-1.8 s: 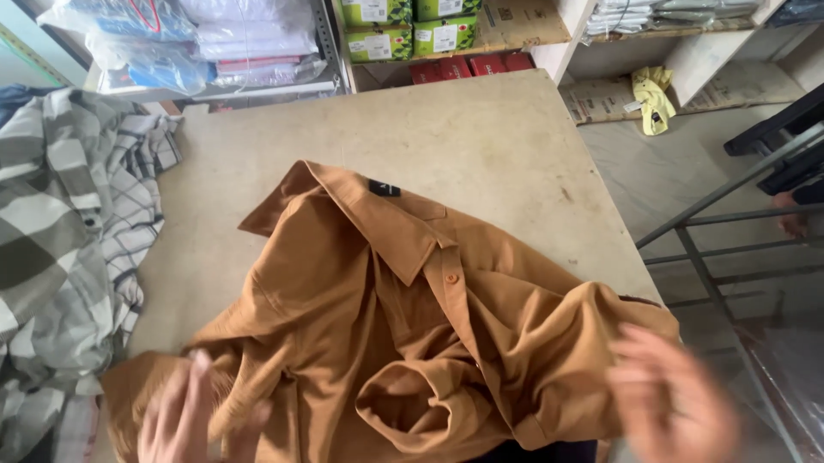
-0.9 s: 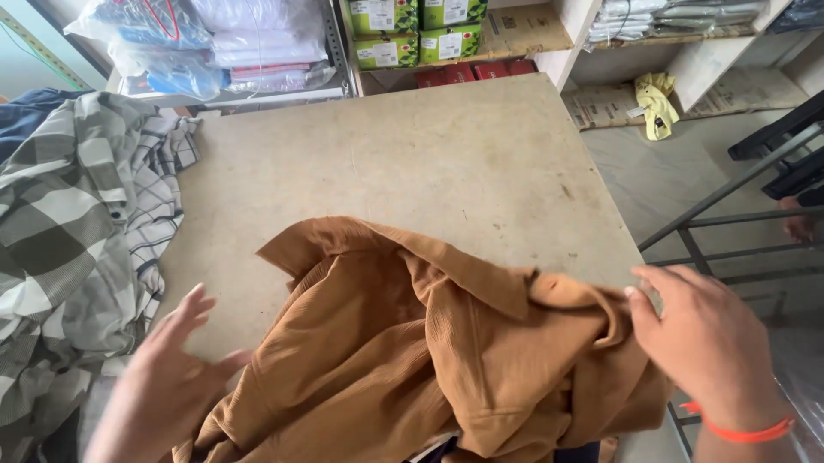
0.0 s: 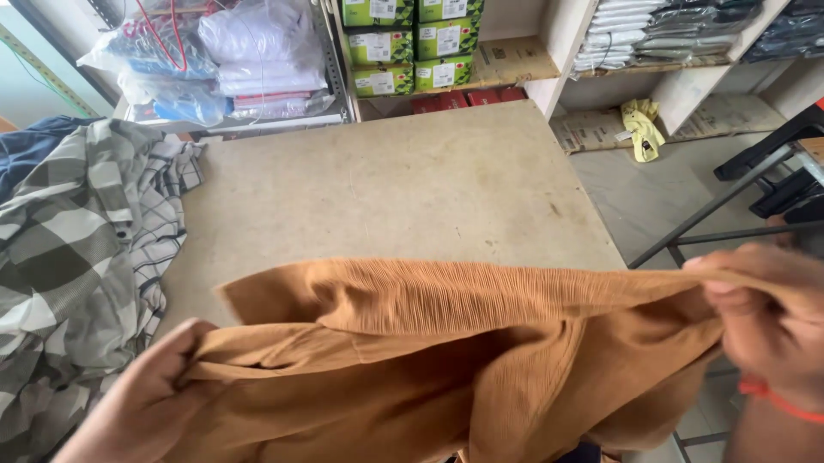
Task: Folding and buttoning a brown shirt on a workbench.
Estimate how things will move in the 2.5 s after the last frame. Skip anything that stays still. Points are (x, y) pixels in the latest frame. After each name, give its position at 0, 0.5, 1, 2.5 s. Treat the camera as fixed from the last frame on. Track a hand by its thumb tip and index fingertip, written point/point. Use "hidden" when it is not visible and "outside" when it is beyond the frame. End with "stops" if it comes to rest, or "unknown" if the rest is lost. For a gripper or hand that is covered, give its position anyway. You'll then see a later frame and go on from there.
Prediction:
brown button-up shirt: (444, 373) (411, 243) (405, 271) (391, 329)
left hand: (219, 381)/(228, 333) (305, 221)/(248, 155) (352, 363)/(341, 313) outside/(277, 438)
right hand: (716, 271)/(695, 261) (498, 120)/(506, 64) (485, 348)/(486, 294) (660, 357)/(664, 339)

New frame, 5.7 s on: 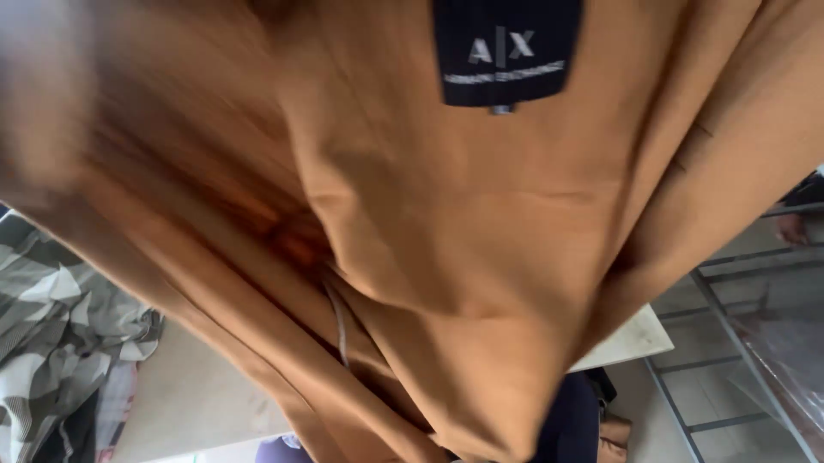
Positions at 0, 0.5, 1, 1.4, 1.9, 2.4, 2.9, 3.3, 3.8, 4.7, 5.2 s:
brown button-up shirt: (425, 219) (412, 186) (400, 155) (422, 243) (407, 232) (407, 226) (404, 220) (403, 215) (395, 221) (390, 204) (418, 236)

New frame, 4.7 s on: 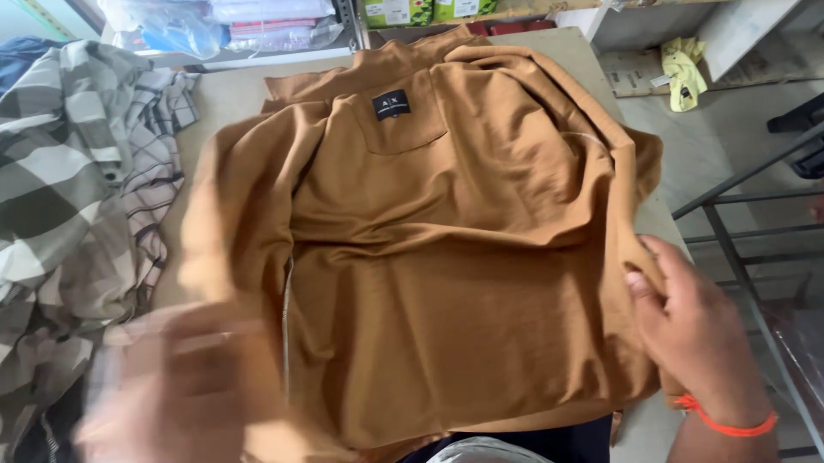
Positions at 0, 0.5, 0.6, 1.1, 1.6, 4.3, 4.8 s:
brown button-up shirt: (425, 251) (454, 286) (458, 287) (446, 263) (437, 260) hidden (423, 275)
left hand: (268, 416)/(241, 375) (420, 364)/(421, 326) (377, 301)/(335, 248) (350, 235)/(334, 185) (359, 241)/(342, 192) unknown
right hand: (629, 273)/(642, 236) (651, 371)/(652, 322) (681, 357)/(691, 320) (492, 388)/(454, 348) outside/(529, 432) outside/(687, 416) (595, 388)/(605, 323)

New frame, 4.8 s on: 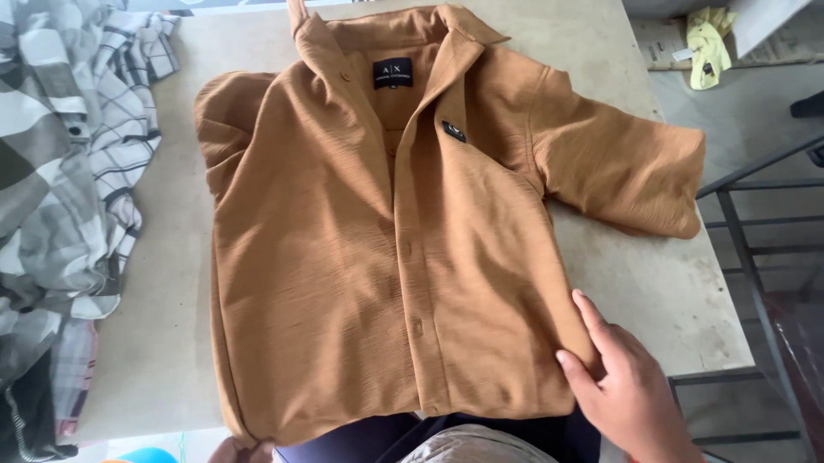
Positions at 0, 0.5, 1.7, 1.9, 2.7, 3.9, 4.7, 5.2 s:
brown button-up shirt: (399, 231) (423, 242) (411, 224) (410, 220) (416, 223) (404, 220) (408, 228) (411, 220)
right hand: (561, 354)/(579, 291) (613, 391)/(609, 327) (417, 62)/(433, 72) (414, 50)/(426, 62) (382, 83)/(383, 80) (362, 112)/(400, 108) (392, 109)/(415, 112) (398, 103)/(404, 114)

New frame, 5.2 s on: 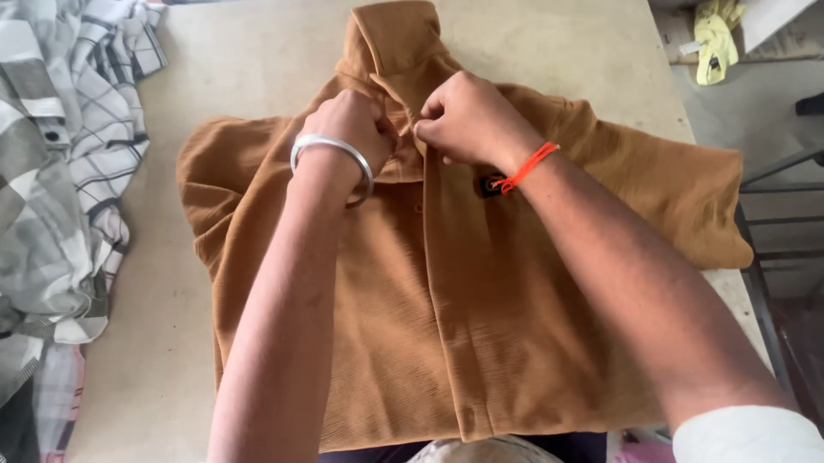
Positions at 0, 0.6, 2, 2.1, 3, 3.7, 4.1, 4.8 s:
left hand: (382, 140)/(380, 136) (402, 136)/(390, 133) (391, 121)/(392, 118) (396, 120)/(396, 119) (397, 121)/(395, 125) (397, 131)/(396, 127) (395, 119)/(397, 121) (395, 112)/(397, 120)
right hand: (420, 128)/(426, 138) (431, 108)/(437, 109) (427, 122)/(432, 128) (429, 124)/(432, 136) (424, 118)/(415, 115) (436, 98)/(434, 95) (415, 121)/(409, 110) (418, 118)/(415, 114)

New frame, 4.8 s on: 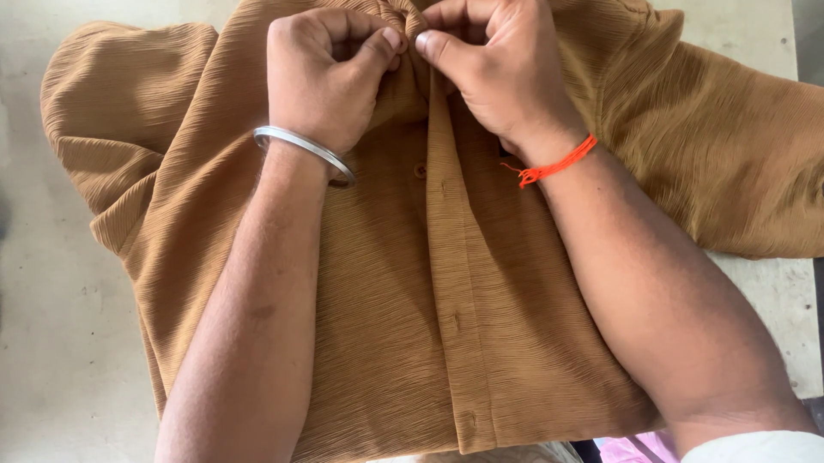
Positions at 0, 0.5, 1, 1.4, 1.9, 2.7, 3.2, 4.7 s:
right hand: (422, 38)/(418, 32) (435, 21)/(432, 26) (423, 24)/(423, 22) (416, 22)/(421, 31) (418, 39)/(415, 20) (402, 40)/(405, 28) (400, 46)/(412, 30) (429, 28)/(432, 26)

